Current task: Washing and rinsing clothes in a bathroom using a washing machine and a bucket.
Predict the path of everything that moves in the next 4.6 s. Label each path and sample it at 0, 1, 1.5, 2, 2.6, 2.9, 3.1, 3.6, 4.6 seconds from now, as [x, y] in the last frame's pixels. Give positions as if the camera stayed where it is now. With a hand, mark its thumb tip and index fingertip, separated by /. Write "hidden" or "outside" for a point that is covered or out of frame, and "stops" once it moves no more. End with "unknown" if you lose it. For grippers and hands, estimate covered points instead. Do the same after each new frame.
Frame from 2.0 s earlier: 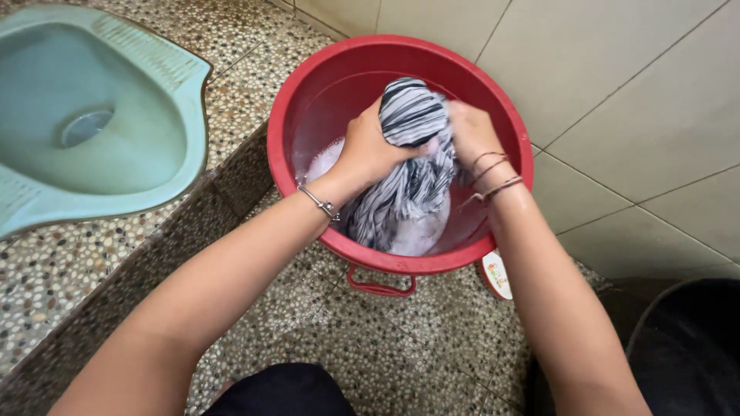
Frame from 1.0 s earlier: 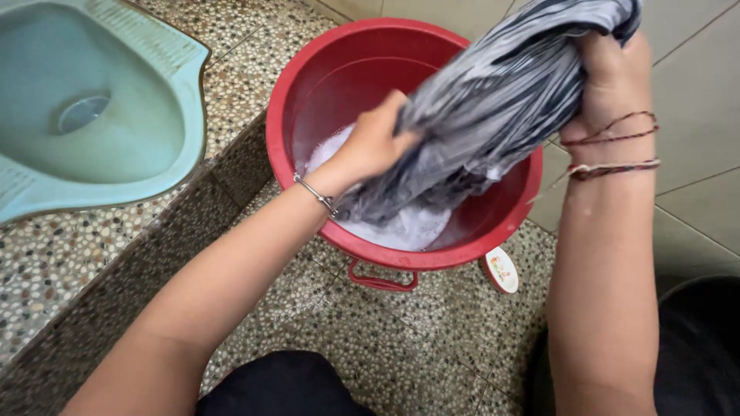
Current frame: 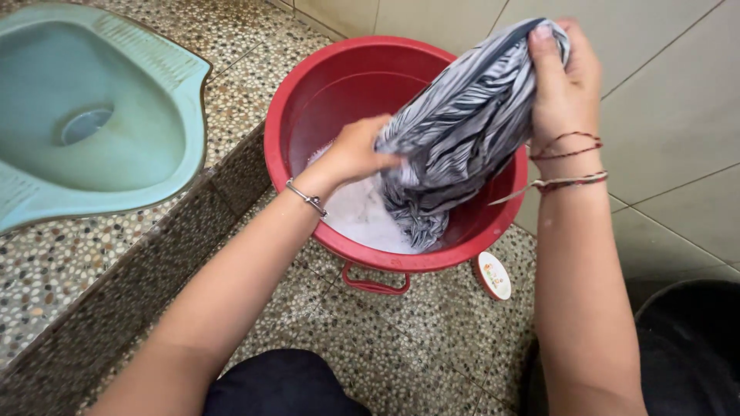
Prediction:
black and grey striped garment: [462, 133] [467, 130] [445, 112] [443, 87] [456, 153] [438, 121] [433, 103] [417, 100] [433, 122]
left hand: [402, 164]/[401, 134] [402, 152]/[370, 117] [337, 57]/[344, 45] outside [459, 127]/[445, 122] [393, 23]/[391, 28] outside outside [353, 50]/[337, 63]
right hand: [542, 33]/[537, 44] [538, 28]/[496, 34] [581, 41]/[563, 32] [640, 6]/[601, 2] [511, 55]/[512, 46] [542, 68]/[544, 62] [564, 58]/[569, 57] [542, 114]/[553, 80] [571, 37]/[548, 43]

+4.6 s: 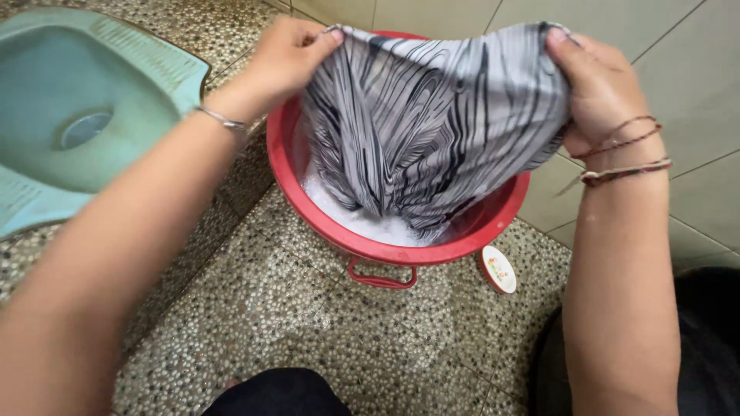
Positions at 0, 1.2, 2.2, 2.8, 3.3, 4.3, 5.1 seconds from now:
black and grey striped garment: [422, 121] [396, 153] [432, 155] [402, 167] [430, 162] [407, 163] [396, 202]
left hand: [342, 51]/[326, 64] [385, 61]/[399, 67] [419, 126]/[423, 94] [403, 111]/[399, 98] [400, 122]/[410, 133] [403, 108]/[410, 117] [404, 93]/[414, 121]
right hand: [553, 35]/[532, 41] [432, 142]/[431, 130] [487, 79]/[469, 88] [458, 145]/[471, 122] [497, 98]/[484, 98] [428, 109]/[420, 114] [419, 87]/[417, 108]

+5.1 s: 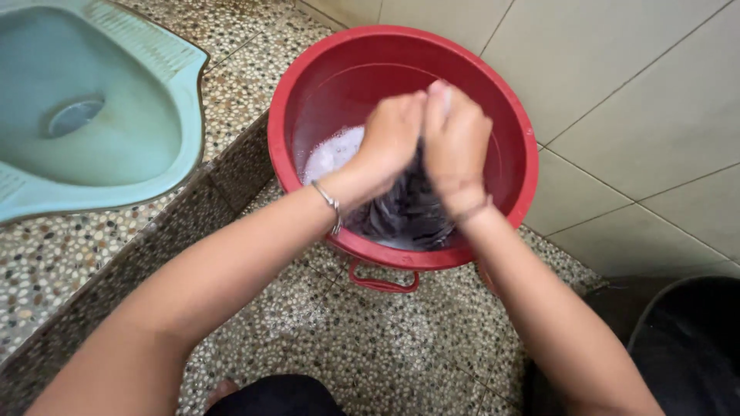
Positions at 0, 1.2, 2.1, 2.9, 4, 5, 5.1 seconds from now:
black and grey striped garment: [407, 202] [419, 170] [414, 179] [441, 144] [432, 151] [471, 116] [469, 116]
left hand: [419, 91]/[427, 120] [415, 114]/[422, 129] [407, 129]/[415, 134] [337, 102]/[352, 79] [375, 102]/[368, 76] [396, 101]/[378, 11] [398, 95]/[375, 5]
right hand: [435, 85]/[431, 106] [463, 108]/[456, 115] [442, 131]/[437, 123] [550, 55]/[557, 62] [523, 102]/[504, 106] [665, 14]/[631, 37] [654, 18]/[628, 39]

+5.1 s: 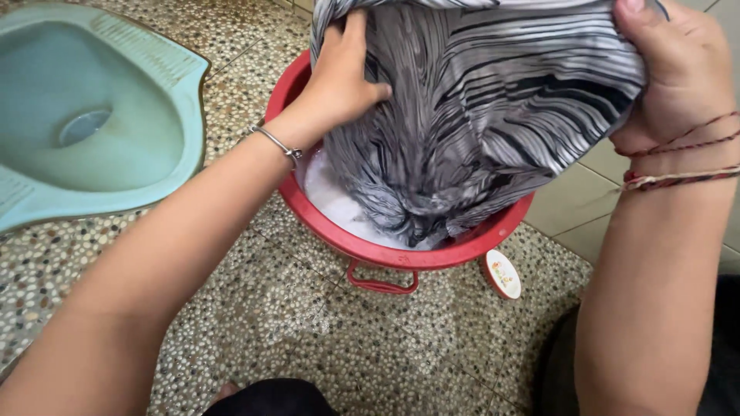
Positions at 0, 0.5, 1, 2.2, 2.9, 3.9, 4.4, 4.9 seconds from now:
black and grey striped garment: [457, 110] [457, 129] [446, 134] [379, 171] [364, 138] [398, 195] [351, 143] hidden
left hand: [388, 92]/[361, 3] [384, 110]/[387, 89] [382, 103]/[385, 138] [344, 119]/[343, 103] [340, 119]/[337, 111] [345, 125]/[340, 118] [342, 141]/[335, 132] [332, 132]/[339, 132]
right hand: [632, 6]/[608, 28] [639, 5]/[619, 19] [620, 12]/[597, 20] [434, 170]/[439, 165] [417, 85]/[412, 74] [401, 153]/[400, 146] [468, 43]/[471, 44] unknown

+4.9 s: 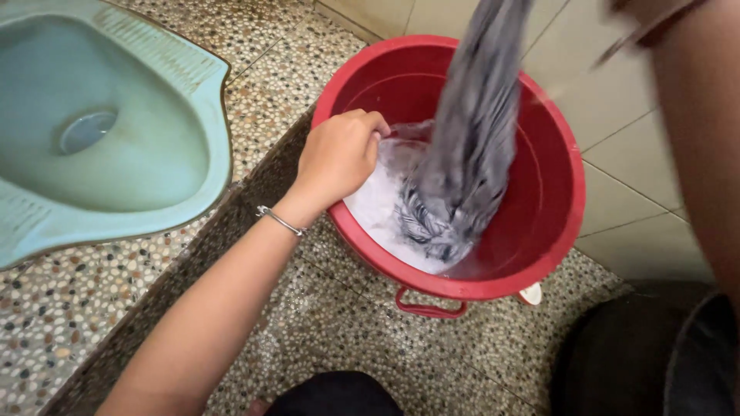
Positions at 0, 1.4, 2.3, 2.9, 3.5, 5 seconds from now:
white garment: [379, 208] [379, 200] [378, 206] [393, 154] [396, 147] [431, 90]
left hand: [376, 137]/[381, 135] [375, 122]/[377, 118] [378, 124]/[377, 119] [379, 125]/[377, 120] [379, 125]/[378, 117] [381, 120]/[376, 114]

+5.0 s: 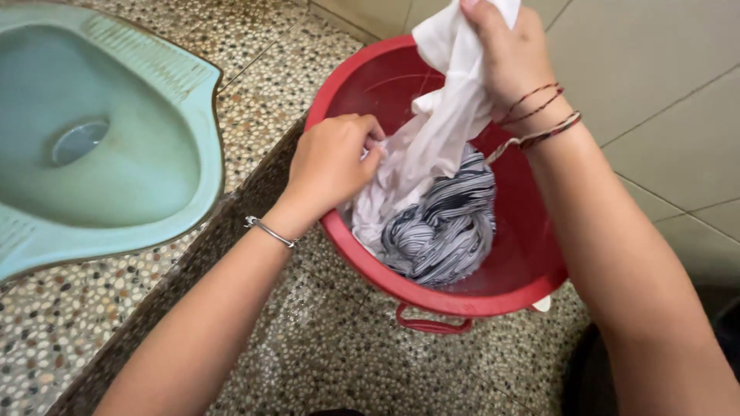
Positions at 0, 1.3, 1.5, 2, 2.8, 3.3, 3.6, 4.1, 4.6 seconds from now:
white garment: [434, 133] [447, 190] [470, 164] [522, 152] [474, 185] [449, 204] [443, 203] [444, 200] [451, 201]
left hand: [380, 149]/[375, 143] [525, 139]/[488, 107] [511, 147]/[481, 66] [419, 172]/[418, 169] [424, 157]/[427, 140] [420, 168]/[415, 142] [419, 168]/[412, 140] stops
right hand: [480, 2]/[466, 19] [463, 158]/[455, 132] [533, 75]/[517, 70] outside [536, 85]/[529, 86] [449, 159]/[443, 142] [436, 160]/[438, 147] [456, 129]/[448, 135] [573, 73]/[559, 88]

